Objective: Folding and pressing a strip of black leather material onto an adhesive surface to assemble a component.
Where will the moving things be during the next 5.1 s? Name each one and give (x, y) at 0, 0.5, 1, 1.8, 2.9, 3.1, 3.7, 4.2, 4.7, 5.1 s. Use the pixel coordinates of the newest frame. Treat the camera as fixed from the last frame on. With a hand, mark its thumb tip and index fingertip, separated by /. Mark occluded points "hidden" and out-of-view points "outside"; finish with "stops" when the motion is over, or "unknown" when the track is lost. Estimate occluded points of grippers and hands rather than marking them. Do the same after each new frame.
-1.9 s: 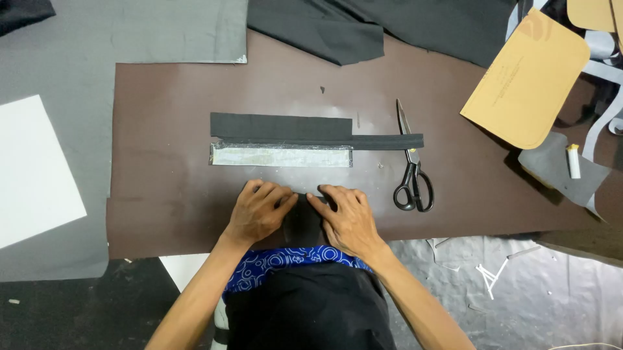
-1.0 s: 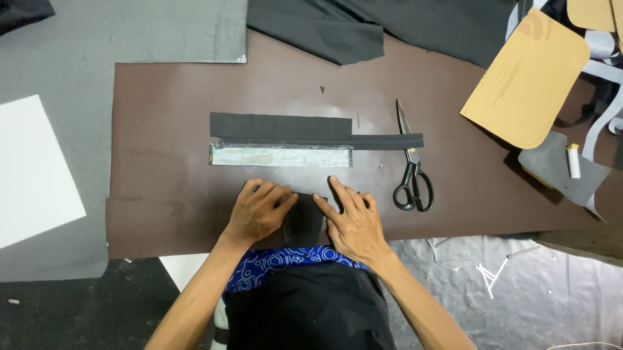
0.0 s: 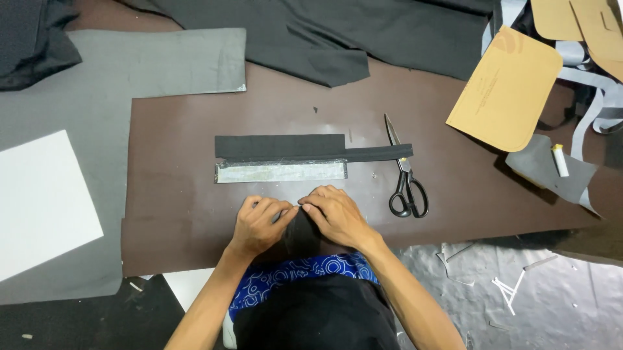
black leather strip with glued edge: (302, 236) (303, 242) (307, 246) (275, 221) (265, 218) stops
left hand: (285, 206)/(294, 210) (284, 213)/(292, 205) (294, 240)/(308, 217) (254, 223)/(250, 203) (324, 192)/(322, 172) (323, 191)/(322, 172) (316, 197)/(322, 171) (323, 195)/(321, 170) (328, 193)/(322, 170) (313, 189)/(324, 173)
right hand: (304, 207)/(299, 204) (305, 215)/(304, 217) (313, 222)/(312, 227) (329, 203)/(328, 204) (340, 203)/(331, 196) (340, 203)/(332, 196) (337, 202)/(332, 197) (335, 202)/(335, 193) (328, 200)/(336, 202) (326, 199)/(335, 197)

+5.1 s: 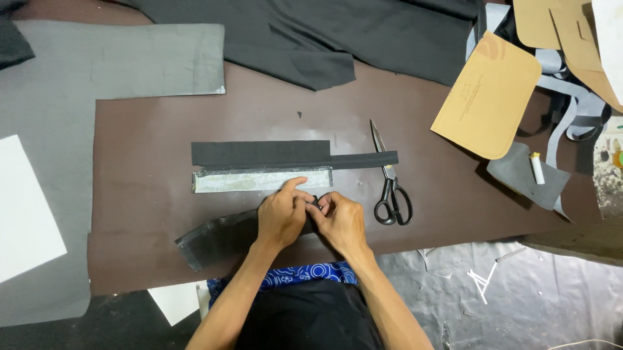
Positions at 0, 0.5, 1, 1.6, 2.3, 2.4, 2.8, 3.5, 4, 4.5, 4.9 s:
black leather strip with glued edge: (248, 230) (246, 230) (243, 235) (234, 239) (240, 241) (239, 241) (236, 241) (234, 242) stops
left hand: (298, 200)/(308, 183) (295, 199)/(308, 175) (300, 214)/(303, 188) (301, 209)/(290, 178) (305, 220)/(299, 185) (303, 220)/(295, 181) (300, 218)/(288, 177) (288, 206)/(291, 176) (286, 202)/(292, 188) (289, 207)/(291, 185) (293, 206)/(295, 190)
right hand: (311, 209)/(320, 207) (311, 213)/(322, 209) (316, 212)/(321, 206) (314, 213)/(317, 210) (312, 217)/(316, 212) (312, 214)/(316, 211) (312, 208)/(310, 208) (309, 204)/(305, 206) (306, 204)/(304, 208) (312, 199)/(308, 207) (306, 212)/(309, 201)

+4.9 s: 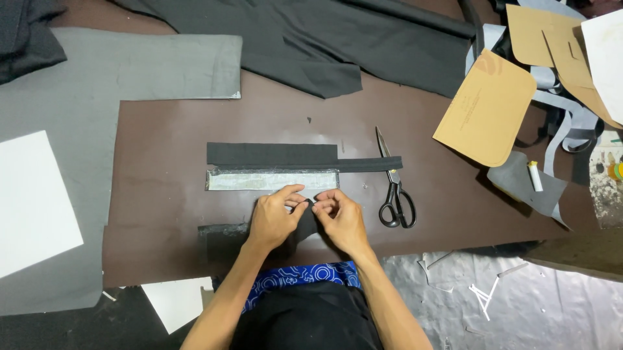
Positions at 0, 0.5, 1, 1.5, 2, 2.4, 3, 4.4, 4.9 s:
black leather strip with glued edge: (242, 238) (246, 238) (247, 238) (248, 238) (248, 238) (253, 237) (257, 237) stops
left hand: (303, 205)/(305, 189) (304, 204)/(302, 190) (306, 205)/(304, 193) (307, 204)/(303, 187) (308, 200)/(307, 198) (313, 208)/(313, 195) (316, 208)/(316, 202) (315, 205)/(320, 203) (312, 206)/(321, 203)
right hand: (315, 210)/(318, 200) (312, 205)/(317, 205) (317, 203)/(317, 207) (314, 207)/(318, 209) (322, 204)/(322, 208) (325, 204)/(325, 208) (328, 203)/(328, 207) (330, 211)/(327, 207) (331, 212)/(327, 205)

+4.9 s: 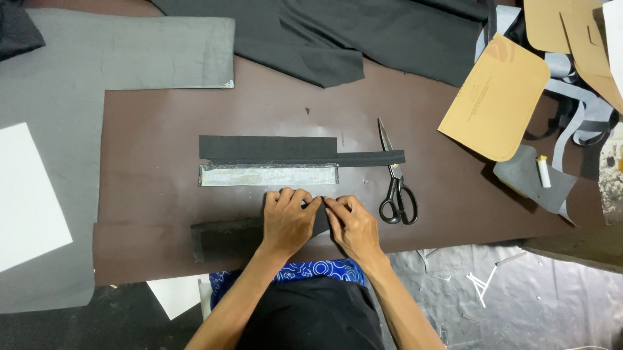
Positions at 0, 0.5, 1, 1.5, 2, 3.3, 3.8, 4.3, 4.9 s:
right hand: (329, 210)/(325, 203) (327, 197)/(323, 195) (327, 198)/(324, 200) (331, 198)/(326, 199) (331, 198)/(327, 200) (330, 199)/(326, 201) (329, 197)/(327, 200) (330, 211)/(328, 209) (330, 209)/(325, 203)

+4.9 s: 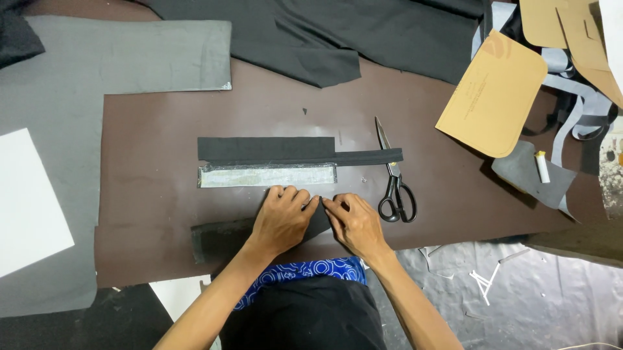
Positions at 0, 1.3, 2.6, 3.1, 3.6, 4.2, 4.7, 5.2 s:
black leather strip with glued edge: (246, 232) (242, 239) (238, 252) (292, 257) (295, 256) (297, 251) stops
left hand: (308, 206)/(313, 202) (313, 227)/(311, 193) (314, 227)/(306, 187) (297, 246)/(294, 216) (302, 214)/(305, 215) (303, 214)/(310, 210) (298, 208)/(302, 204) (306, 208)/(304, 206)
right hand: (329, 209)/(324, 203) (324, 219)/(327, 191) (325, 227)/(334, 197) (321, 213)/(330, 193) (319, 213)/(319, 211) (323, 215)/(320, 212) (324, 210)/(325, 213) (321, 209)/(327, 222)

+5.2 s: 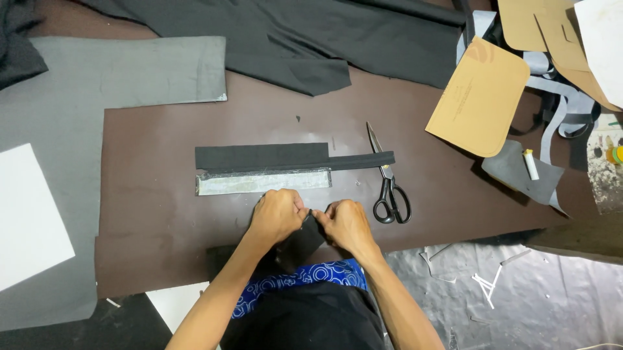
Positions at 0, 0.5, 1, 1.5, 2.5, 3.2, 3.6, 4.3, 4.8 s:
black leather strip with glued edge: (294, 253) (294, 254) (294, 255) (294, 253) (294, 257) (293, 265) (296, 266) (289, 266) (282, 263)
left hand: (302, 213)/(299, 211) (305, 215)/(302, 213) (302, 214)/(301, 214) (303, 213)/(300, 212) (301, 217)/(293, 210) (302, 230)/(300, 209) (306, 233)/(303, 208) (297, 235)/(291, 210) (288, 234)/(278, 216)
right hand: (316, 213)/(323, 226) (316, 215)/(322, 229) (316, 213)/(320, 227) (315, 212)/(318, 226) (313, 221)/(318, 229) (316, 223)/(320, 216) (315, 228)/(316, 222) (317, 241)/(319, 208) (318, 235)/(324, 201)

